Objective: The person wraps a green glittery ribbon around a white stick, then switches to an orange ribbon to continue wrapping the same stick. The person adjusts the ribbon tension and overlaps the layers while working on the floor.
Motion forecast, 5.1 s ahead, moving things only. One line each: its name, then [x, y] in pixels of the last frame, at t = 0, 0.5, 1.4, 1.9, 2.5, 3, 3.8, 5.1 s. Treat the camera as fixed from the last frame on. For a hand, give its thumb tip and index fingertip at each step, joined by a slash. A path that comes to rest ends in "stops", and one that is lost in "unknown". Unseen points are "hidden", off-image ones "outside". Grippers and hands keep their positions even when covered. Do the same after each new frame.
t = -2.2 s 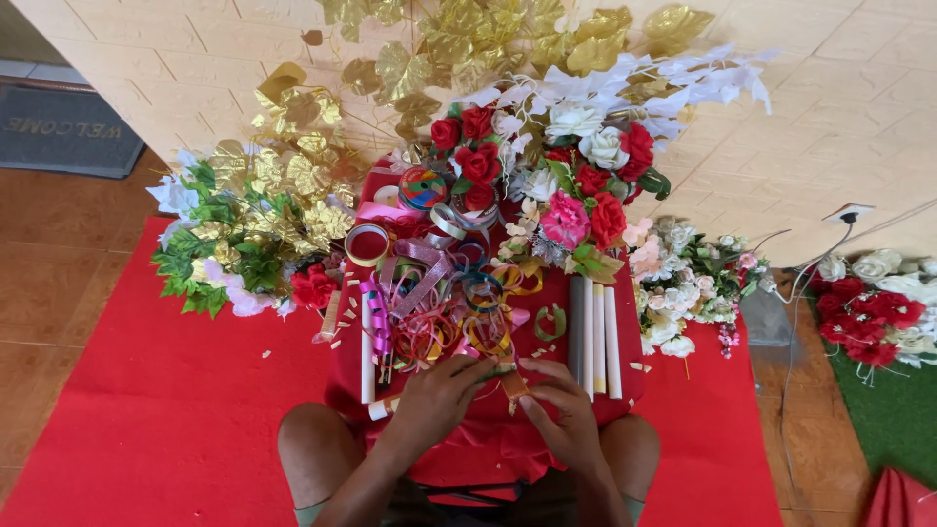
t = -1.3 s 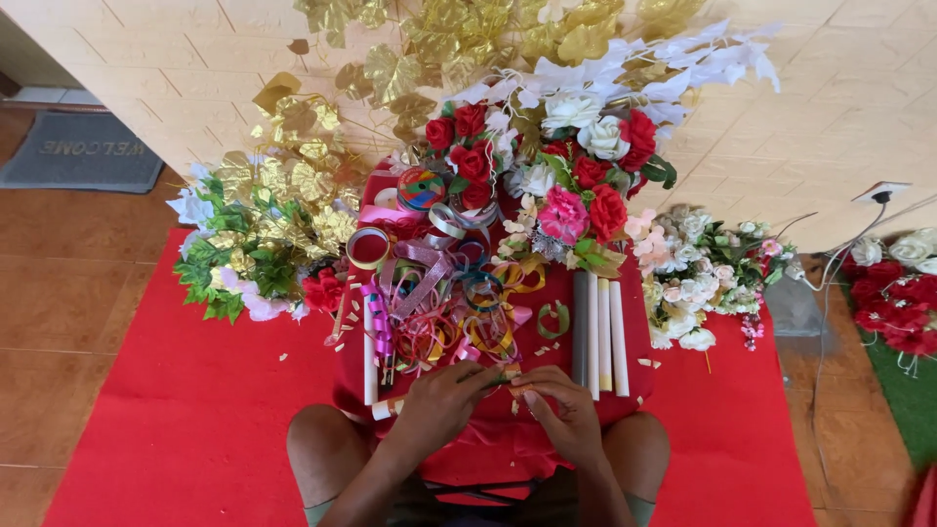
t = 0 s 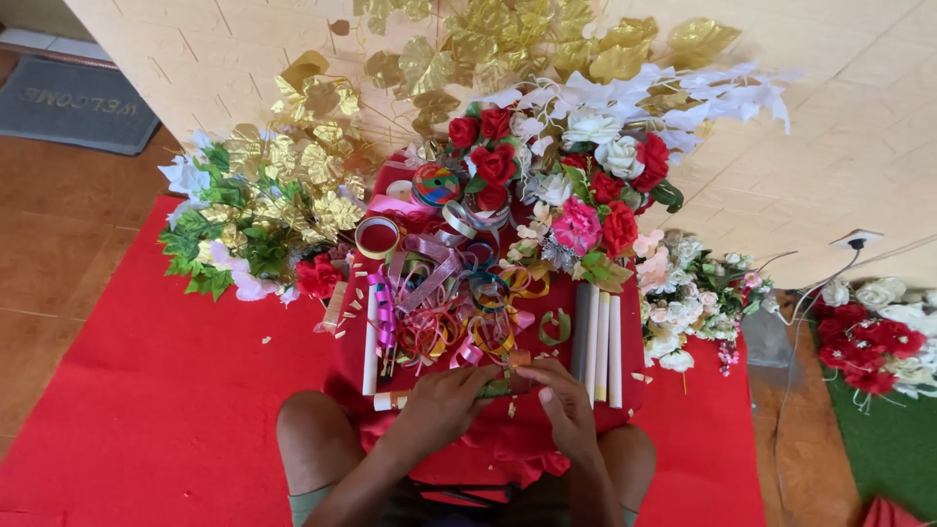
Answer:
left hand: [488, 397]/[498, 368] [483, 394]/[497, 369] [478, 388]/[504, 379] [478, 379]/[510, 376] [484, 377]/[509, 371] [488, 381]/[502, 352] [488, 374]/[498, 353] [494, 383]/[503, 362]
right hand: [541, 386]/[515, 369] [536, 369]/[509, 363] [534, 388]/[511, 373] [538, 381]/[520, 369] [529, 376]/[516, 366] [525, 373]/[515, 369] stops

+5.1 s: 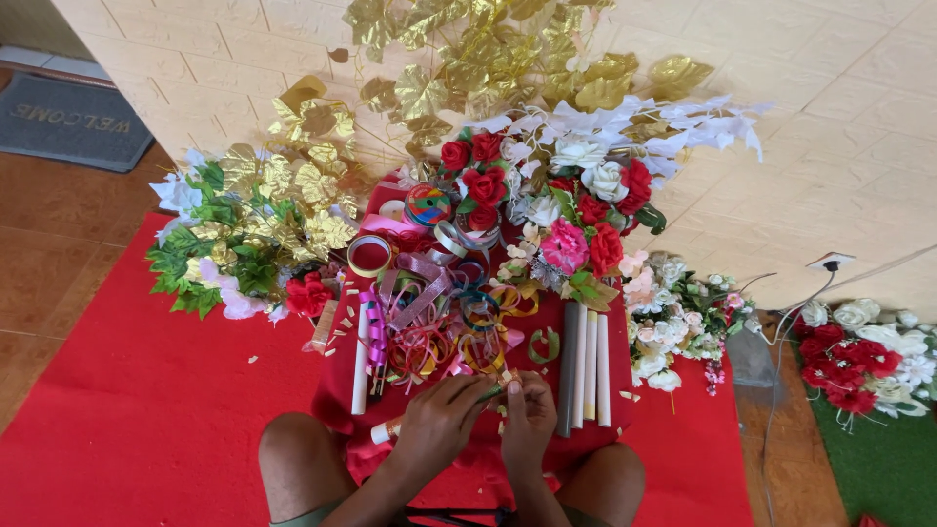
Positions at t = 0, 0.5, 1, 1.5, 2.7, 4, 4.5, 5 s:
white stick wrapped in green and orange ribbon: [445, 405] [443, 406] [440, 405] [453, 395] [461, 426] [473, 340] [474, 345] [476, 351]
left hand: [484, 399]/[493, 379] [473, 396]/[495, 375] [472, 401]/[499, 382] [503, 397]/[517, 383] [469, 402]/[467, 360] [472, 295]/[477, 285] [467, 302]/[464, 306] [466, 298]/[469, 297]
right hand: [515, 385]/[513, 394] [516, 381]/[522, 369] [514, 383]/[519, 371] [531, 370]/[538, 366] [454, 471]/[454, 445] [466, 377]/[466, 358] [473, 364]/[470, 351] [476, 367]/[479, 350]

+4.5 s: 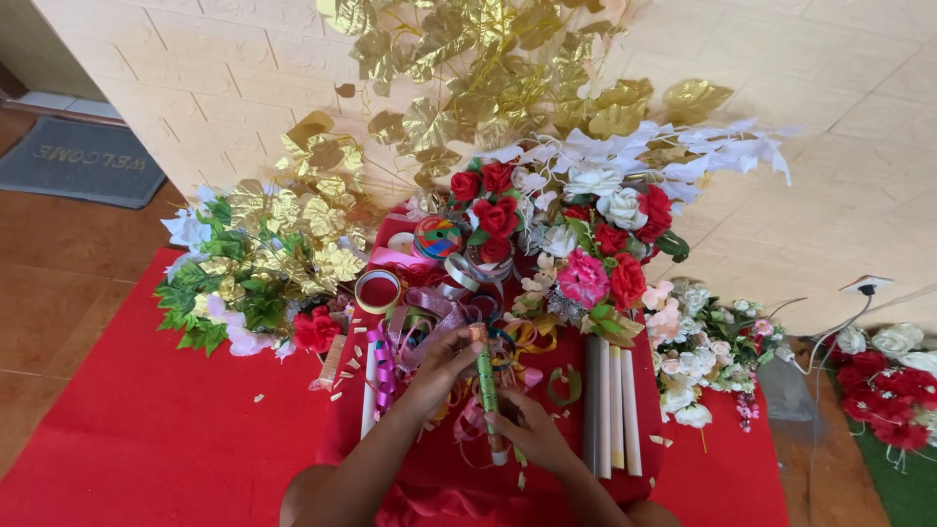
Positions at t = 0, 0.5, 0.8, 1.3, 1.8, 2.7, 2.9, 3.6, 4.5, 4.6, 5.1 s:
white stick wrapped in green and orange ribbon: [488, 392] [489, 398] [491, 398] [488, 388] [494, 388] [492, 387] [495, 386] [509, 381] stops
left hand: [479, 345]/[476, 350] [477, 340]/[481, 339] [478, 342]/[482, 340] [466, 331]/[471, 328] [473, 337]/[484, 331] [475, 338]/[475, 337] [475, 339]/[481, 339] [475, 348]/[482, 326] [468, 340]/[470, 329] [466, 339]/[468, 331] [475, 345]/[477, 329]
right hand: [487, 413]/[483, 397] [490, 416]/[493, 395] [490, 418]/[491, 396] [577, 369]/[570, 355] [493, 405]/[483, 400] [491, 406]/[484, 392] [492, 407]/[487, 391] [507, 398]/[505, 379] [508, 397]/[518, 374] stops

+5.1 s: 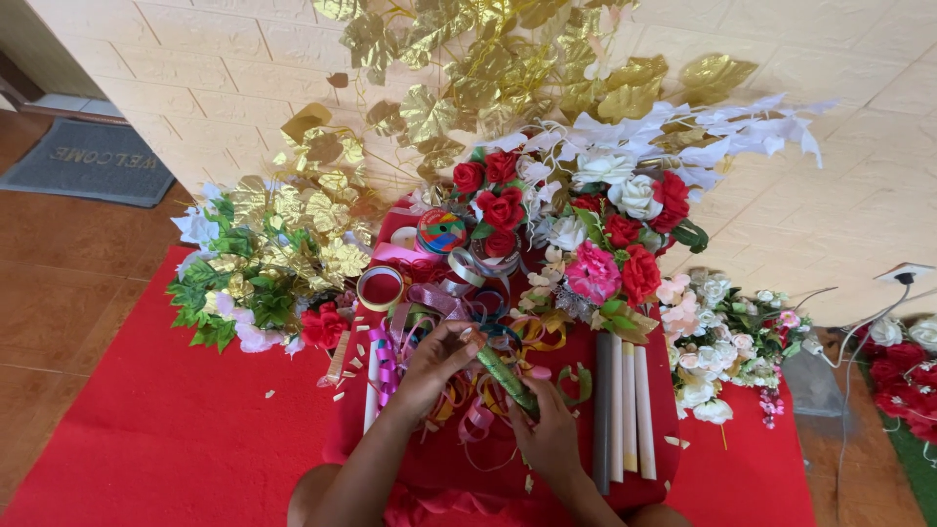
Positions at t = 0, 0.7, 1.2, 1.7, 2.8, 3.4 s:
white stick wrapped in green and orange ribbon: [512, 384] [499, 393] [498, 396] [499, 397] [504, 400] [494, 410]
left hand: [476, 347]/[478, 329] [470, 349]/[476, 321] [473, 352]/[479, 332] [470, 347]/[473, 326] [502, 374]/[504, 347] [485, 349]/[496, 347]
right hand: [509, 402]/[520, 380] [498, 412]/[497, 395] [497, 415]/[496, 401] [497, 414]/[494, 401] [503, 414]/[495, 401] [490, 423]/[483, 418]

